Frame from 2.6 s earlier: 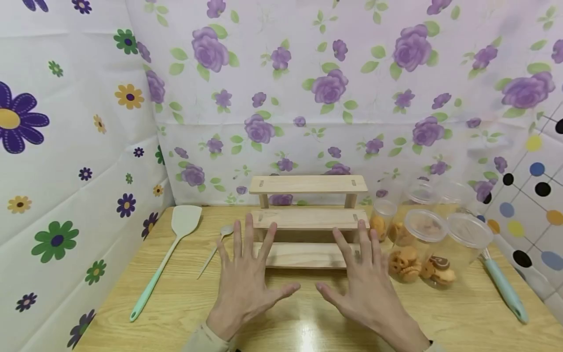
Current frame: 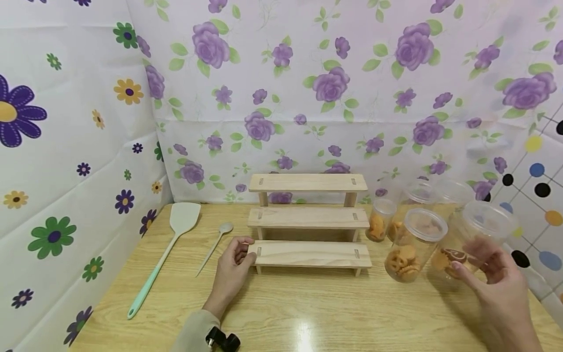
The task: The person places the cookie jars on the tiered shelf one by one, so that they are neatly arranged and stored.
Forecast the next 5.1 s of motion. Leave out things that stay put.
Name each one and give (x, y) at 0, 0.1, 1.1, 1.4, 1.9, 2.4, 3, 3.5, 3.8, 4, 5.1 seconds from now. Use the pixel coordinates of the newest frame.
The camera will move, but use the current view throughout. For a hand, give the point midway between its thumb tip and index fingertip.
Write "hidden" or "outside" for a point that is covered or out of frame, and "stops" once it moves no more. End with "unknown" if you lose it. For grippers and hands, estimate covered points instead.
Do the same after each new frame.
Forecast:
tall clear jar with chocolate-topped cookies: (469, 243) (472, 240) (487, 167) (456, 158) (383, 152) (330, 149) (284, 148) (267, 148) stops
right hand: (453, 252) (458, 248) (470, 182) (440, 171) (373, 162) (324, 158) (279, 156) (265, 155) (266, 156) (267, 156) (342, 164)

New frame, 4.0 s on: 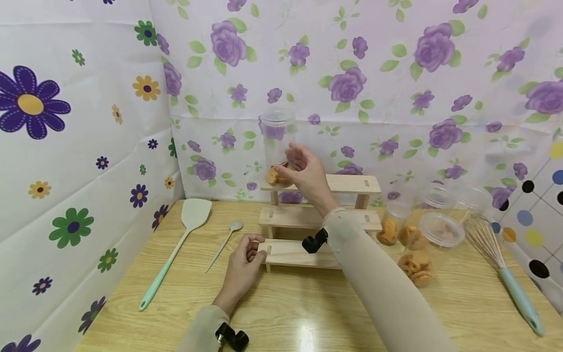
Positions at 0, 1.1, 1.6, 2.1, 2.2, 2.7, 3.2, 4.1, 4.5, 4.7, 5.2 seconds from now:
tall clear jar with golden cookies: (428, 248) (428, 248) (428, 248) (428, 248) (428, 248) (428, 250) (429, 249) (431, 249) (430, 235) (426, 220) (401, 182)
right hand: (280, 155) (359, 165) (434, 181) (461, 215) (457, 223) (429, 251) (418, 256) (418, 257) (416, 248) (413, 231) (387, 195)

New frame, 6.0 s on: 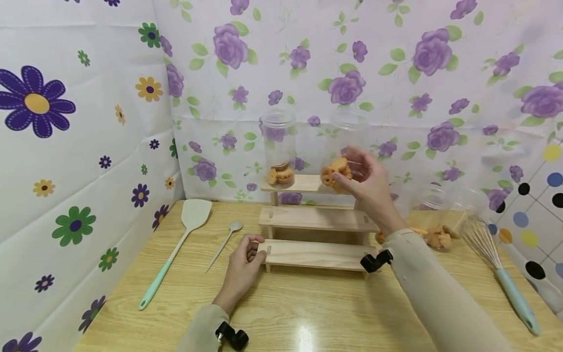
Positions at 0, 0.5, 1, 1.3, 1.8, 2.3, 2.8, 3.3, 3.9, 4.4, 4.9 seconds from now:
tall clear jar with golden cookies: (344, 150) (322, 150) stops
right hand: (335, 161) (318, 157) (317, 158) (327, 156) (355, 160) (394, 171) (453, 182) (499, 192) (470, 211) (446, 224) (441, 227)

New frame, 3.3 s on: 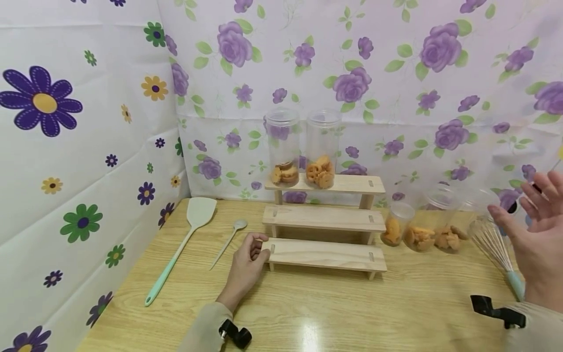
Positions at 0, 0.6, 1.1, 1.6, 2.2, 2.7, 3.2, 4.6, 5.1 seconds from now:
tall clear jar with light brown cookies: (464, 219) (464, 219) (463, 218) (464, 217) (494, 206) (527, 185) (476, 173) (364, 151) (364, 149)
right hand: (510, 192) (480, 211) (454, 225) (448, 227) (472, 218) (505, 197) (450, 190) (357, 162) (373, 161)

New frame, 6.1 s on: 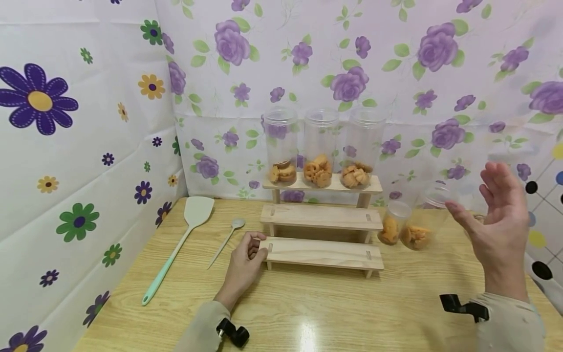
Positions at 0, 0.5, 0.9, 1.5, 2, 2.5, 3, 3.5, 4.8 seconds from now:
medium clear cookie jar: (427, 215) (427, 215) (427, 215) (428, 214) (428, 213) (458, 193) (437, 179) (390, 184) (280, 185)
right hand: (462, 187) (442, 206) (426, 220) (418, 223) (420, 223) (441, 207) (421, 195) (378, 199) (276, 195)

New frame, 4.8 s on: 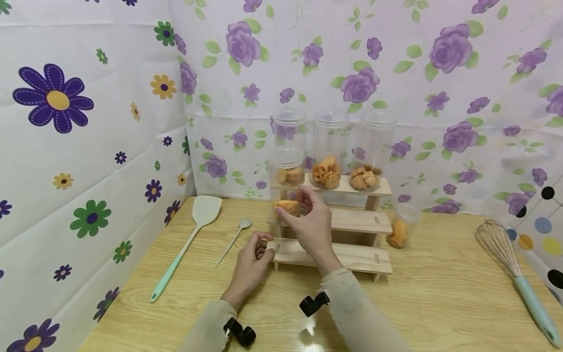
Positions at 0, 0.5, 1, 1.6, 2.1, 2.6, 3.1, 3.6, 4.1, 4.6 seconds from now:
small clear cookie jar: (402, 227) (402, 227) (402, 227) (402, 227) (402, 227) (402, 227) (402, 227) (404, 225) (405, 225) (414, 218)
right hand: (284, 196) (282, 197) (286, 199) (338, 187) (396, 180) (419, 195) (405, 214) (395, 222) (395, 225) (403, 221)

